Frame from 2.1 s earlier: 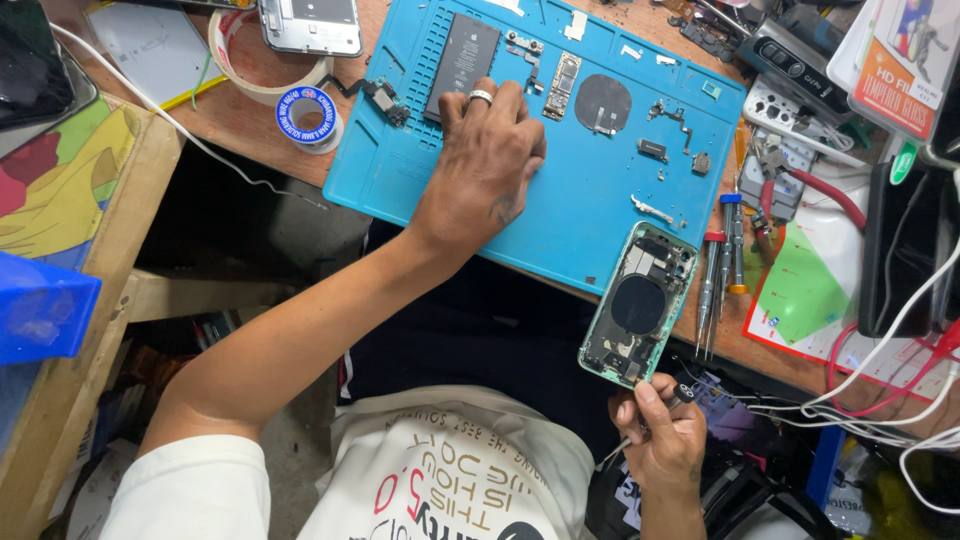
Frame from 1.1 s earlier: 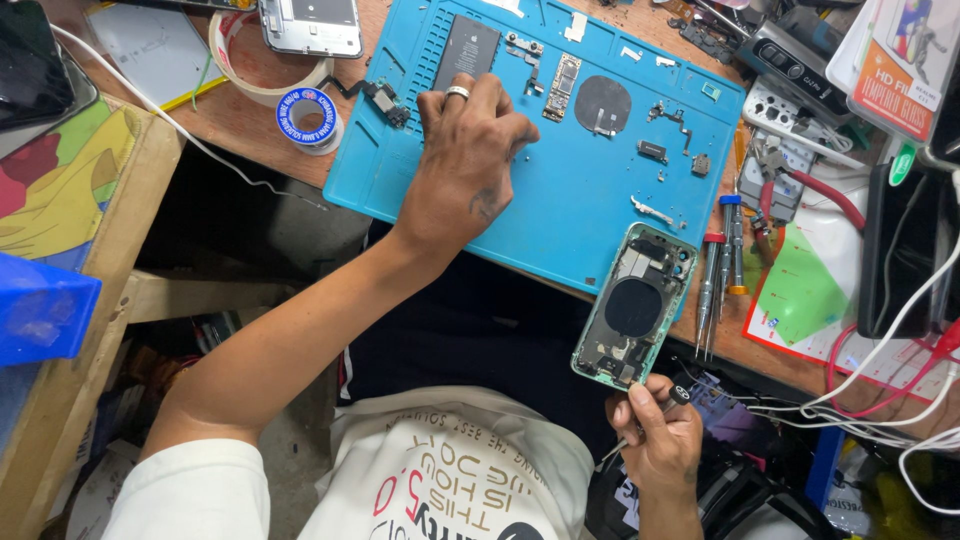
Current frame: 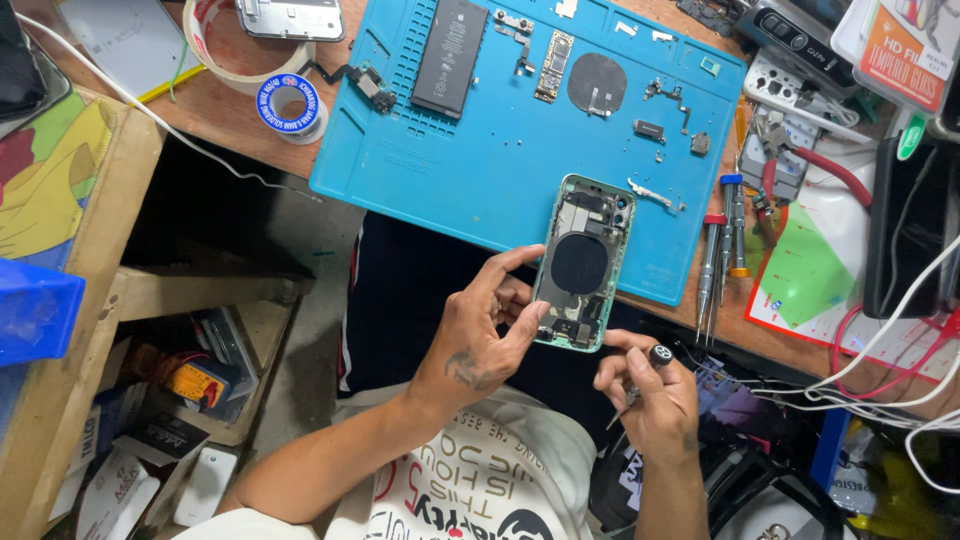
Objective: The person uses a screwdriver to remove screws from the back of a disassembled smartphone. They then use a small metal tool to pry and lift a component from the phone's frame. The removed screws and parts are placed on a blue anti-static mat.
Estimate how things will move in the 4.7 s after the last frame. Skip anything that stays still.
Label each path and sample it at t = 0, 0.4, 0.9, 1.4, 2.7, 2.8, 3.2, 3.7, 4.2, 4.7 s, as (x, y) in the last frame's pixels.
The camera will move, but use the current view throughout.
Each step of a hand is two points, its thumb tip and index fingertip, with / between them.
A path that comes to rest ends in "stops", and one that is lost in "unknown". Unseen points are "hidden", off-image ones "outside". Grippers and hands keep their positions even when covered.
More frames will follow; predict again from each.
green smartphone frame: (581, 264) (577, 261) (579, 259) (581, 260) (580, 259) (577, 258) (578, 259) (573, 251) stops
black-capped screwdriver: (636, 391) (652, 383) (644, 374) (623, 357) (636, 347) (650, 343) (702, 282) (708, 262) (713, 246) (693, 272)
left hand: (541, 307)/(541, 249) (540, 302)/(537, 245) (541, 304)/(545, 250) (543, 332)/(545, 320) (561, 349)/(562, 301) (560, 350)/(560, 302) (566, 352)/(563, 308) (558, 343)/(555, 291) (556, 338)/(549, 261) (559, 337)/(546, 252)
right hand: (637, 355)/(612, 337) (614, 358)/(625, 334) (589, 358)/(612, 321) (571, 351)/(592, 304) (578, 358)/(601, 309) (611, 349)/(634, 296) (699, 285)/(729, 244) (705, 266)/(721, 237) (707, 249)/(734, 215) (726, 257)/(744, 239)

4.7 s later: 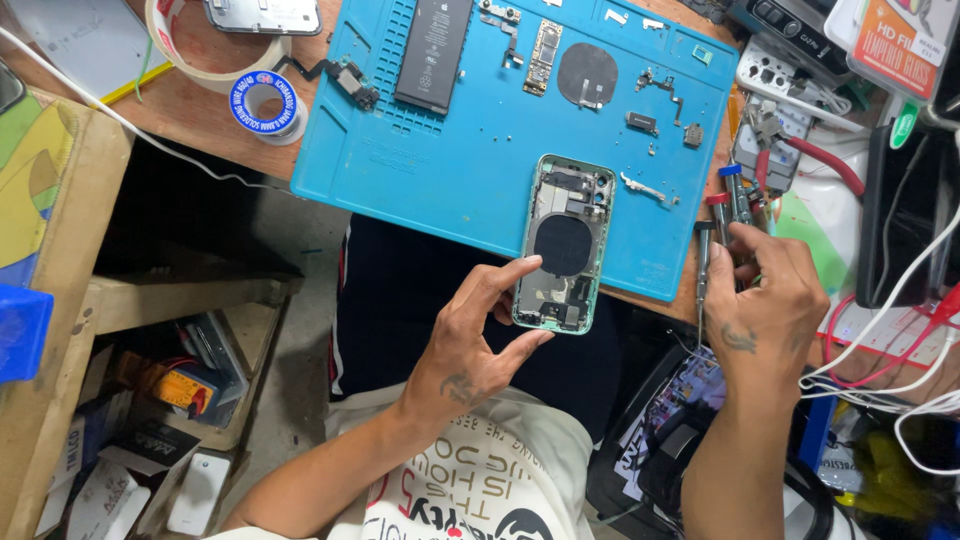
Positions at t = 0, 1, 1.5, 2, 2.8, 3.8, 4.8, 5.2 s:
red-capped screwdriver: (722, 222) (727, 222) (746, 296) (619, 331) (600, 328) (607, 335) (617, 318) (640, 313)
left hand: (552, 339)/(537, 254) (549, 341)/(550, 293) (548, 337)/(552, 295) (545, 340)/(548, 296) (533, 328)/(547, 294) (540, 331)/(549, 298) stops
right hand: (716, 251)/(735, 233) (726, 231)/(738, 231) (742, 302)/(809, 292) (607, 337)/(664, 316) (577, 327)/(624, 306) (609, 341)/(642, 307) (607, 327)/(673, 284) (633, 318)/(716, 279)

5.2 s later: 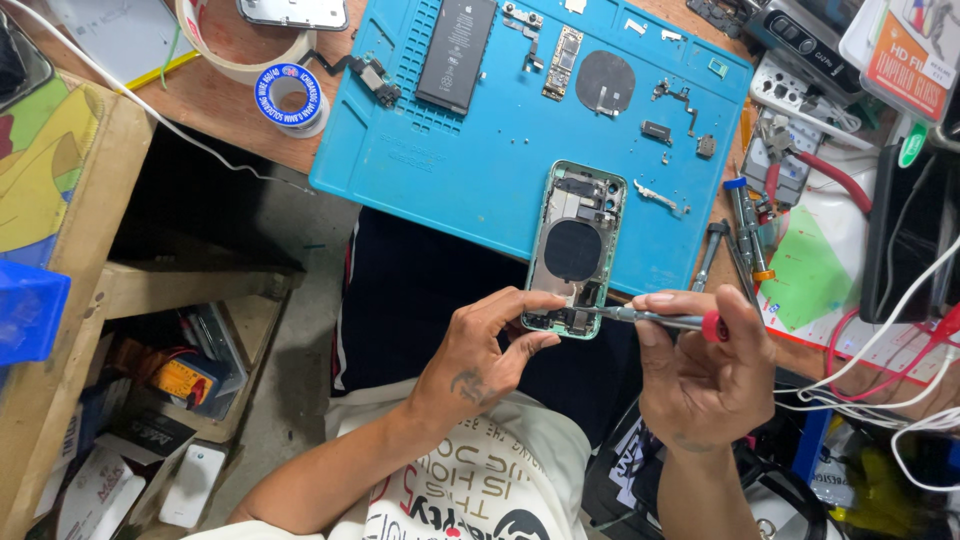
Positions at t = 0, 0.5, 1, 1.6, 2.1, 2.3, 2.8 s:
red-capped screwdriver: (660, 318) (679, 174) (654, 172) (622, 184) (617, 177) (619, 173) (646, 229)
left hand: (557, 339)/(563, 301) (557, 344)/(561, 291) (557, 345)/(560, 291) (555, 350)/(557, 298) (553, 350)/(555, 301) (554, 350)/(556, 301) (559, 359)/(564, 298)
right hand: (647, 324)/(734, 288) (670, 174)/(745, 172) (645, 173)/(690, 167) (629, 207)/(585, 137) (633, 192)/(586, 131) (640, 181)/(589, 131) (650, 252)/(629, 201)

